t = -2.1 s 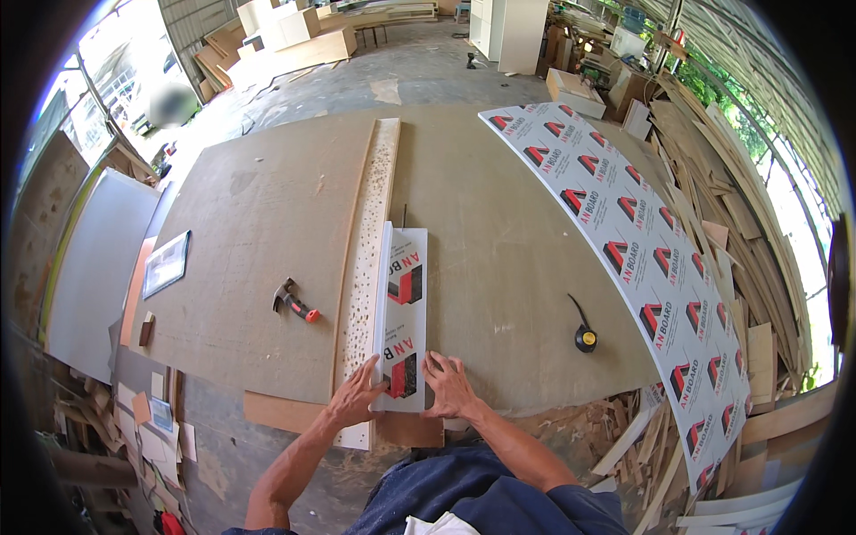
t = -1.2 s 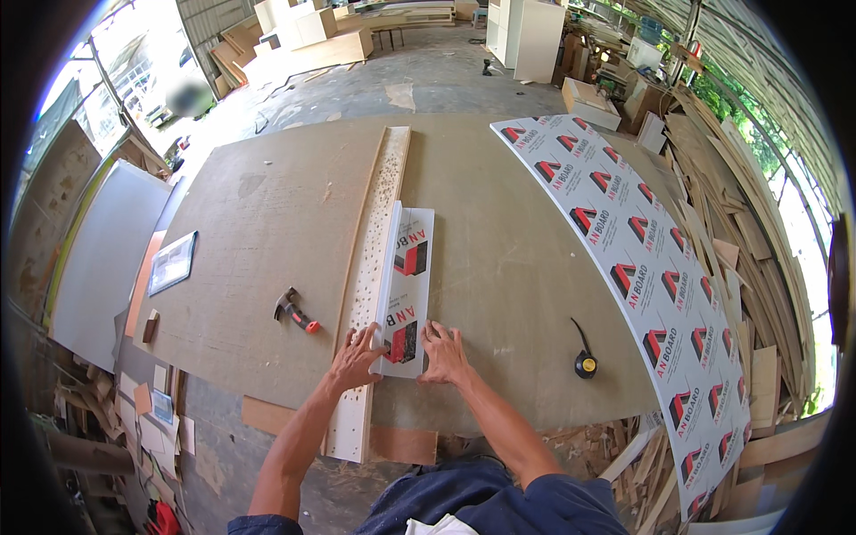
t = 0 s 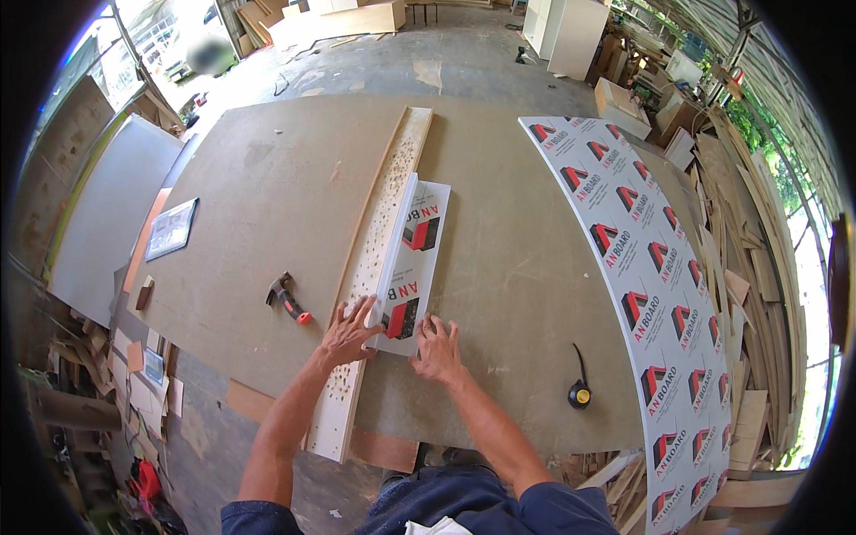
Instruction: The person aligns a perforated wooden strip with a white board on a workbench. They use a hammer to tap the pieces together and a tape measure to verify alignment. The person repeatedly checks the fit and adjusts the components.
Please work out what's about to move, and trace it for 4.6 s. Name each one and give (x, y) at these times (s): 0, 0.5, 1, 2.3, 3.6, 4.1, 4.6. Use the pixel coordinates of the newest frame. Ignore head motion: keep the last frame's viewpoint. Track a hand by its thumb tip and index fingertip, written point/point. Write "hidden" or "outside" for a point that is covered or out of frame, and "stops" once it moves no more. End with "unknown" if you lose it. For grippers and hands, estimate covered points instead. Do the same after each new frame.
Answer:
white board strip with printed film: (396, 247) (400, 232) (403, 222) (407, 205) (414, 185) (414, 180) (418, 172)
short white board with red logos: (413, 267) (413, 249) (415, 236) (419, 217) (423, 194) (422, 188) (434, 179)
left hand: (372, 355)/(380, 330) (378, 335)/(389, 309) (382, 321)/(392, 296) (387, 299)/(398, 273) (396, 272)/(406, 247) (397, 265)/(407, 241) (400, 256)/(410, 232)
right hand: (413, 361)/(421, 322) (421, 339)/(428, 301) (423, 325)/(429, 289) (427, 303)/(427, 280) (435, 276)/(434, 254) (436, 268)/(435, 246) (440, 258)/(442, 236)

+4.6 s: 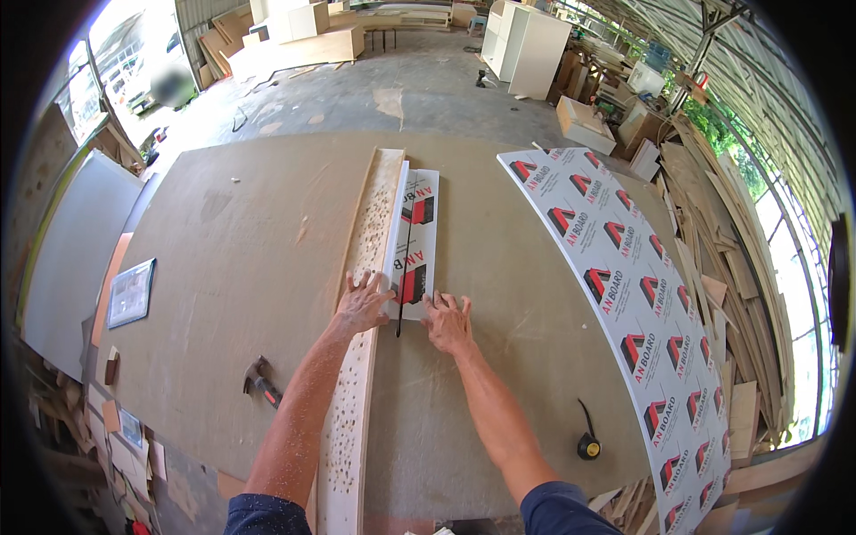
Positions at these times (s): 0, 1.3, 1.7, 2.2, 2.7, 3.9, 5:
white board strip with printed film: (396, 227) (393, 207) (392, 204) (400, 203) (374, 190) (490, 472) (459, 460)
narrow white cut board strip: (404, 243) (400, 216) (401, 213) (405, 213) (390, 201) (499, 474) (492, 437)
short white board with red logos: (423, 245) (459, 238) stops
left hand: (384, 324)/(392, 296) (403, 231)/(384, 214) (403, 216)/(381, 201) (405, 225)/(387, 196) (408, 200)/(393, 197) outside/(475, 513) outside/(446, 507)
right hand: (428, 322)/(428, 298) (465, 316)/(477, 287) (461, 318)/(474, 287) unknown

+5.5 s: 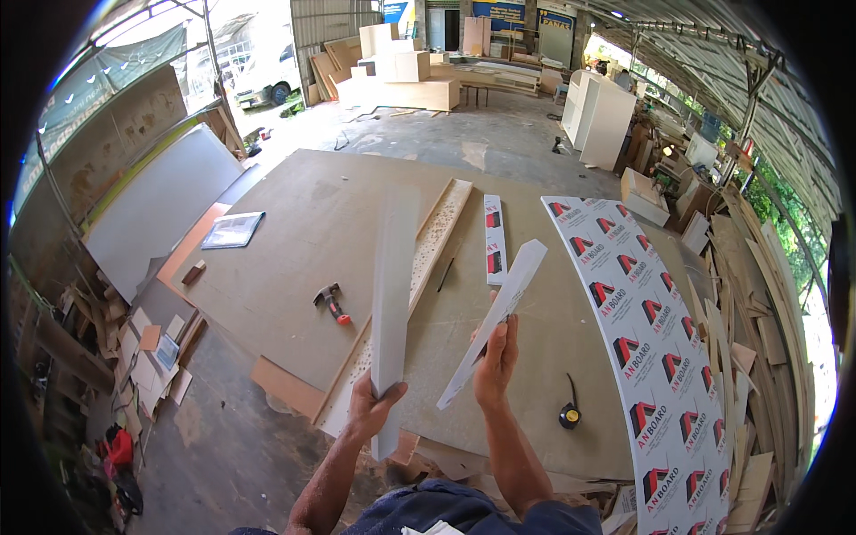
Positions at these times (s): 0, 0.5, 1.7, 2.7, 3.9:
white board strip with printed film: (392, 321) (397, 248) (451, 234) (474, 235) (234, 289)
narrow white cut board strip: (495, 318) (455, 342) (493, 368) (506, 368) (272, 293)
left hand: (403, 386)/(398, 377) (448, 349)/(440, 317) (482, 362)/(476, 329) (497, 363)/(490, 330) (235, 279)/(237, 266)
right hand: (498, 327)/(489, 309) (463, 359)/(463, 339) (501, 346)/(513, 335) (522, 342)/(536, 337) (664, 457)/(660, 458)

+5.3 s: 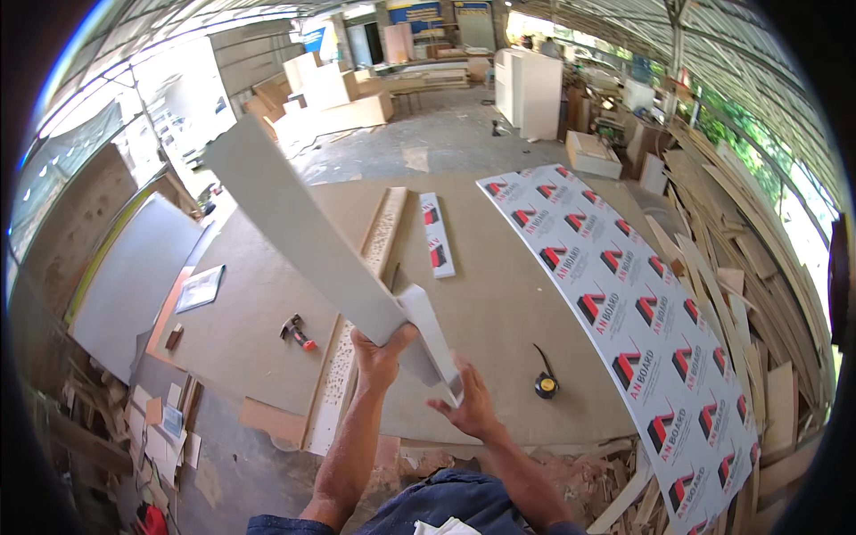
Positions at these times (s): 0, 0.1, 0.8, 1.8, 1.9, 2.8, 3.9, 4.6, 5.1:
white board strip with printed film: (328, 261) (319, 255) (334, 358) (400, 374) (401, 374) (407, 372) (402, 373) (401, 378) (378, 372)
narrow white cut board strip: (433, 341) (426, 339) (440, 257) (501, 244) (508, 246) (522, 246) (514, 247) (491, 252) (477, 270)
left hand: (403, 323)/(398, 314) (402, 327)/(397, 325) (334, 405)/(364, 376) (381, 447)/(412, 407) (383, 446)/(413, 407) (387, 446)/(416, 409) (386, 446)/(412, 410) (388, 445)/(408, 412) (366, 417)/(396, 395)
right hand: (442, 400)/(465, 365) (422, 391)/(439, 362) (407, 300)/(410, 295) (433, 289)/(436, 283) (435, 291)/(438, 284) (443, 289)/(447, 277) (439, 291)/(441, 285) (437, 287)/(440, 289) (423, 298)/(421, 307)

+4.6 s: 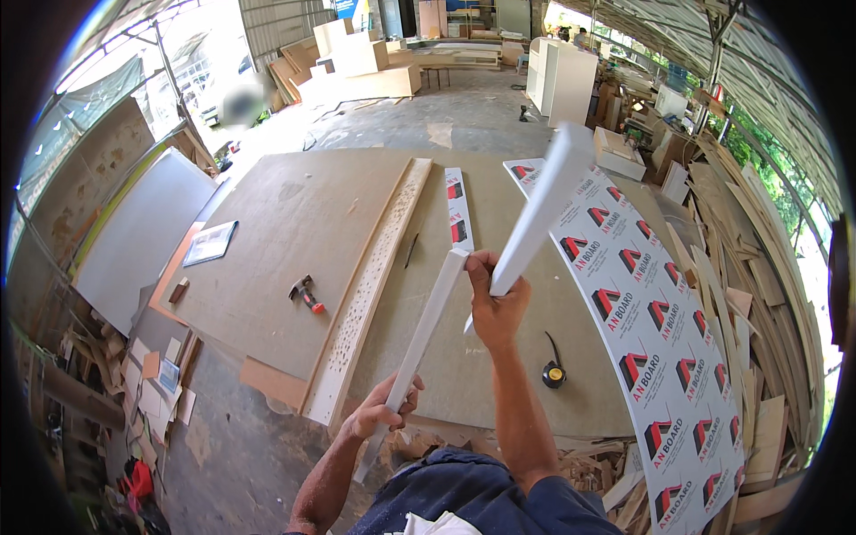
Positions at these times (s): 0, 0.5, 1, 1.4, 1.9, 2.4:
white board strip with printed film: (417, 350) (394, 342) (274, 343) (230, 369) (258, 340) (223, 387)
narrow white cut board strip: (528, 234) (512, 250) (560, 320) (733, 404) (693, 377) (579, 340)
printed protective film strip: hidden hidden (444, 374) (613, 441) hidden hidden
left hand: (395, 419)/(419, 386) (378, 387)/(408, 368) (241, 328)/(259, 306) (207, 364)/(213, 341) (259, 352)/(267, 309) (222, 397)/(231, 359)
right hand: (470, 261)/(471, 264) (454, 271)/(450, 280) (538, 358)/(538, 358) (720, 439)/(733, 425) (702, 431)/(718, 388) (597, 382)/(614, 350)

